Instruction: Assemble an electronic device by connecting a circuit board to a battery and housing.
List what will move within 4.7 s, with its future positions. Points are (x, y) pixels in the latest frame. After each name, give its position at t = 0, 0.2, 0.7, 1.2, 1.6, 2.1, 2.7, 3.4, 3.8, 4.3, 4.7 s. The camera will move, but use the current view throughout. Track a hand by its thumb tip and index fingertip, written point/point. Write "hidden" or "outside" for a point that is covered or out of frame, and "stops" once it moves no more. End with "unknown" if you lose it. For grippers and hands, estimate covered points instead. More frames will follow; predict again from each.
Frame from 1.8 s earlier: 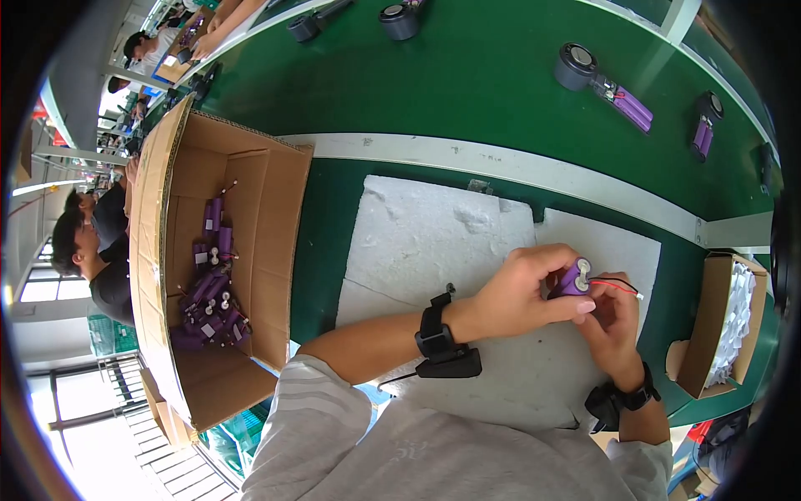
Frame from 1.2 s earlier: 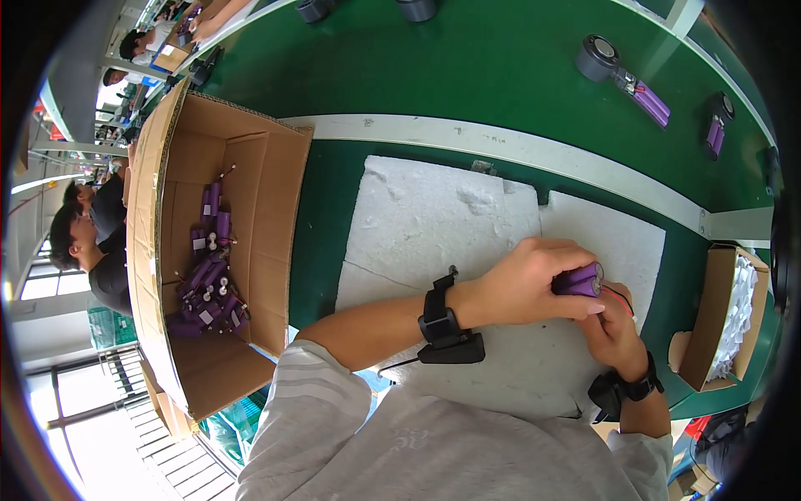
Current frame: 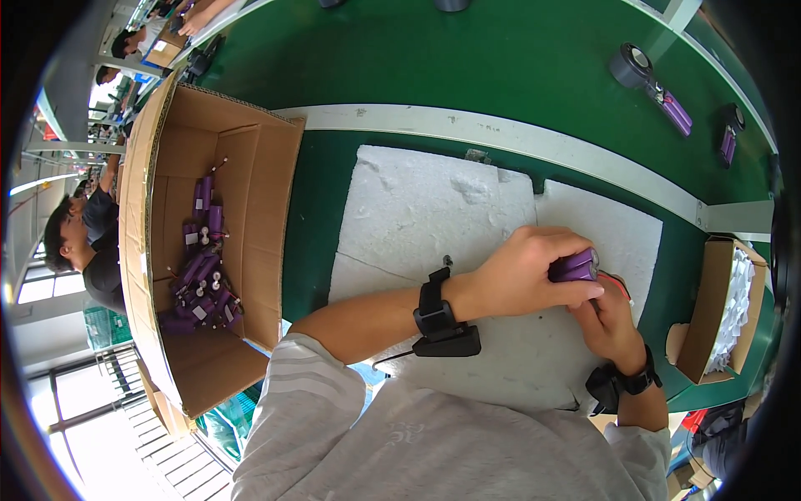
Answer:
purple battery pack with wire lead: (573, 267) (574, 268) (575, 270) (577, 270) (577, 271) (574, 267) (565, 274) (545, 242) (567, 270) (589, 271) (581, 269)
black handheld fan housing: (332, 3) (332, 3) (332, 3) (332, 3) (332, 3) (332, 3) (332, 3) (332, 3) (332, 3) (332, 3) outside
right hand: (568, 301)/(569, 293) (569, 302)/(569, 293) (572, 305)/(570, 305) (577, 307)/(570, 305) (577, 301)/(576, 303) (572, 303)/(570, 299) (567, 305)/(563, 294) (707, 263)/(694, 251) (569, 291)/(582, 242) (560, 291)/(572, 267) (555, 287)/(568, 266)

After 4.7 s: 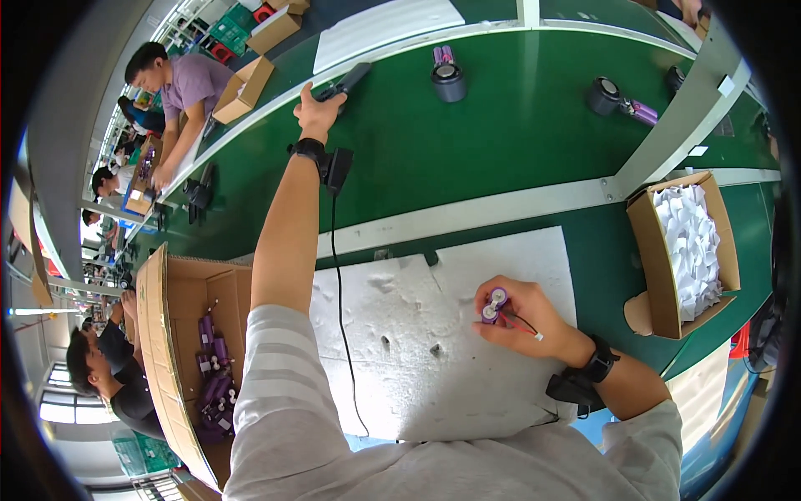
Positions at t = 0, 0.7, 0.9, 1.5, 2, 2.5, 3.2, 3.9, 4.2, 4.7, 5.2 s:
purple battery pack with wire lead: (496, 307) (529, 282) (520, 274) (510, 294) (517, 336) (521, 336) (505, 348) (509, 304) (504, 327) (505, 346) (508, 342)
black handheld fan housing: (339, 86) (442, 245) (456, 330) (455, 310) (458, 307) (466, 309) (465, 312) (464, 315) (466, 315) stops
small green circuit board: hidden (451, 265) (465, 325) (446, 314) hidden hidden hidden (452, 336) (452, 329) stops
left hand: (344, 97)/(313, 88) (376, 178)/(401, 207) (420, 241)/(434, 272) (460, 325)/(461, 312) (477, 346)/(476, 333) (479, 346)/(475, 329) (458, 343)/(470, 334) (461, 345)/(458, 340) (460, 338)/(458, 332) stops
right hand: (479, 331)/(482, 310) (513, 260)/(508, 271) (502, 283)/(508, 278) (499, 313)/(504, 297) (498, 329)/(489, 321) (500, 333)/(493, 325) (496, 342)/(478, 324) (496, 317)/(503, 290) (493, 298)/(495, 301) (489, 336)/(492, 335) (483, 340)/(479, 332)

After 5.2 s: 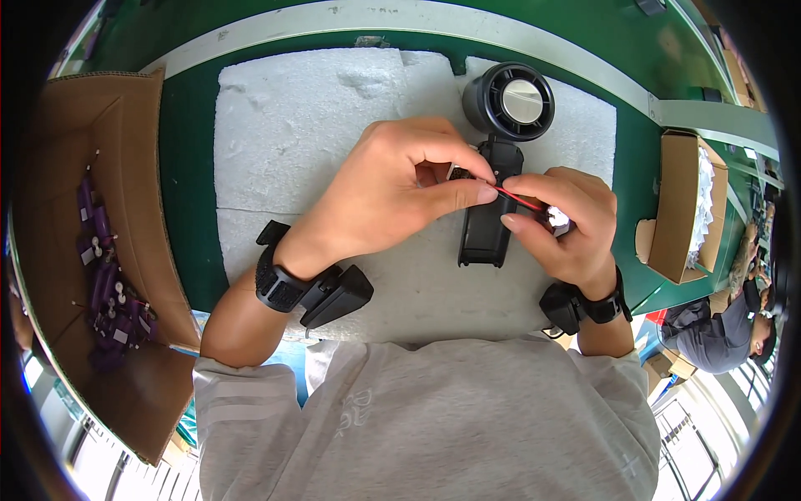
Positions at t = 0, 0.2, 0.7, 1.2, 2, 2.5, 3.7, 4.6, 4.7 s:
purple battery pack with wire lead: (556, 218) (563, 216) (558, 216) (557, 212) (556, 214) (543, 213) (542, 205) stops
small green circuit board: (459, 173) (456, 171) (464, 167) (480, 163) (486, 167) (495, 167) (504, 176) (506, 165) (505, 166)
left hand: (476, 199)/(484, 183) (484, 191)/(488, 181) (476, 197)/(490, 172) (470, 191)/(496, 154) (465, 192)/(501, 155) (459, 179)/(500, 148) (461, 184)/(489, 173) (463, 185)/(477, 153) (460, 184)/(469, 161)
right hand: (514, 205)/(514, 192) (510, 194)/(509, 178) (506, 197)/(505, 186) (506, 198)/(503, 188) (507, 194)/(508, 197) (498, 191)/(513, 159) (493, 190)/(502, 157) (507, 173)/(521, 165) (503, 176)/(519, 170)

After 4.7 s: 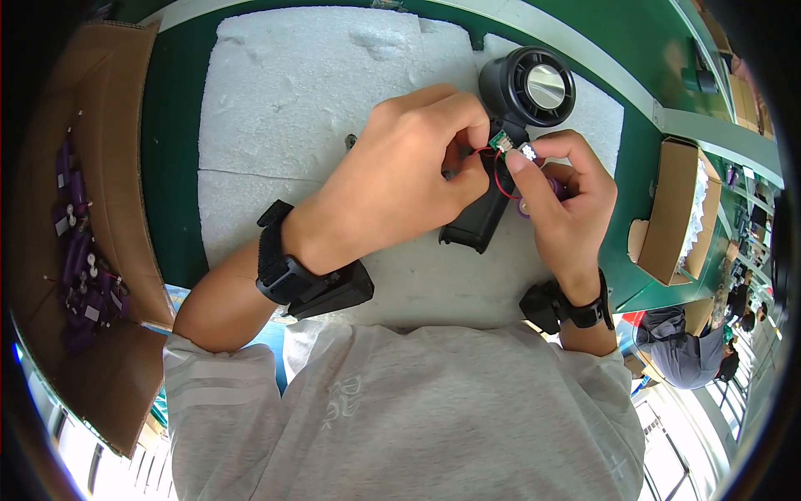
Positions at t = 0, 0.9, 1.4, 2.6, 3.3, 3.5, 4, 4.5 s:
purple battery pack with wire lead: (546, 193) (557, 187) (558, 185) (539, 213) (536, 221) (543, 220) (561, 214) (506, 220)
black handheld fan housing: (508, 148) (504, 146) (506, 145) (502, 143) (482, 113) stops
small green circuit board: (514, 148) (503, 159) (504, 151) (501, 160) (483, 118) (485, 120) (486, 121) (494, 125)
left hand: (465, 161)/(479, 138) (467, 171)/(488, 129) (464, 165)/(490, 126) (473, 148)/(509, 147) (448, 133)/(486, 110) (450, 132)/(485, 108) (473, 143)/(497, 107) (478, 134)/(494, 105)
right hand: (511, 158)/(527, 153) (508, 170)/(514, 149) (511, 159)/(520, 142) (528, 244)/(525, 168) (546, 285)/(500, 171) (549, 286)/(503, 170) (584, 287)/(528, 140) (507, 278)/(503, 135)

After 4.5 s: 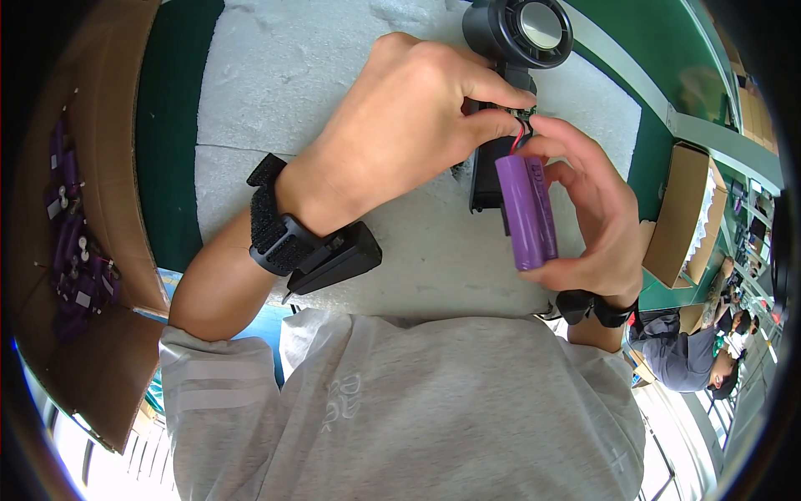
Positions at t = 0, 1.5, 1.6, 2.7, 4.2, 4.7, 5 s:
purple battery pack with wire lead: (527, 212) (507, 173) (507, 173) (505, 185) (493, 187) stops
black handheld fan housing: (511, 100) (510, 106) (510, 106) (512, 114) (501, 122) stops
small green circuit board: (518, 113) hidden hidden (511, 114) (509, 135) (504, 146) (509, 144)
left hand: (501, 120)/(520, 92) (489, 112)/(527, 100) (488, 113)/(526, 101) (498, 125)/(535, 105) (501, 176)/(533, 126) (499, 189)/(532, 136) (497, 181)/(532, 132)
right hand: (523, 272)/(529, 124) (503, 214)/(516, 172) (504, 214)/(516, 175) (505, 217)/(520, 188) (502, 188)/(531, 141) (510, 160)/(519, 144) (512, 171)/(516, 158)

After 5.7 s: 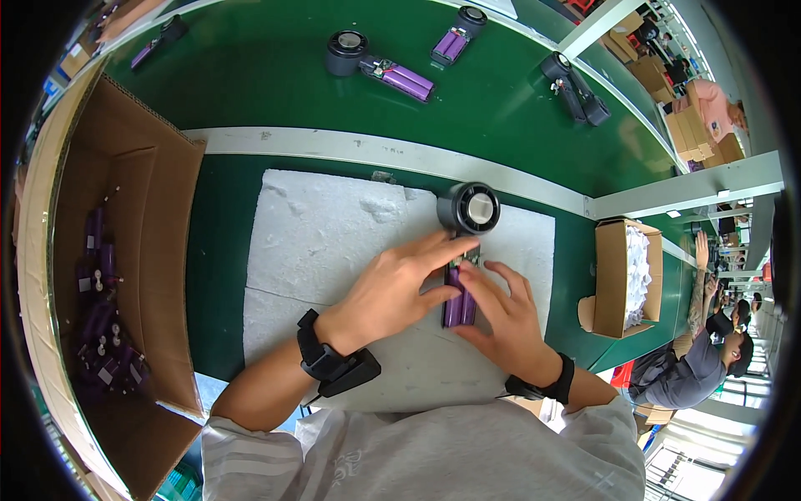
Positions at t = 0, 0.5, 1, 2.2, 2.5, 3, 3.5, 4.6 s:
purple battery pack with wire lead: (461, 298) (530, 66) stops
black handheld fan housing: (466, 250) (530, 52) (530, 52) (530, 52) hidden hidden hidden hidden
black handheld fan housing: (566, 85) (570, 82) (576, 107) (438, 283) (438, 283) (458, 272) (466, 269) (466, 271)
purple battery pack with wire lead: hidden hidden hidden (88, 207) (333, 252) (491, 290) (488, 301) (492, 305)
small green circuit board: (556, 86) (556, 86) (556, 86) (556, 86) (556, 86) (428, 280) (442, 290) (455, 285)
left hand: (450, 294)/(472, 244) (452, 268)/(462, 229) (428, 224)/(432, 202) (89, 201)/(80, 182) (341, 286)/(317, 201) (443, 307)/(447, 268) (442, 307)/(454, 279) (429, 293)/(458, 293)
right hand: (461, 329)/(460, 276) (563, 99)/(574, 85) (582, 118)/(592, 123) (457, 321)/(455, 317) (485, 318)/(484, 279) (458, 301)/(475, 280) (458, 298)/(472, 287) (468, 300)/(475, 291)

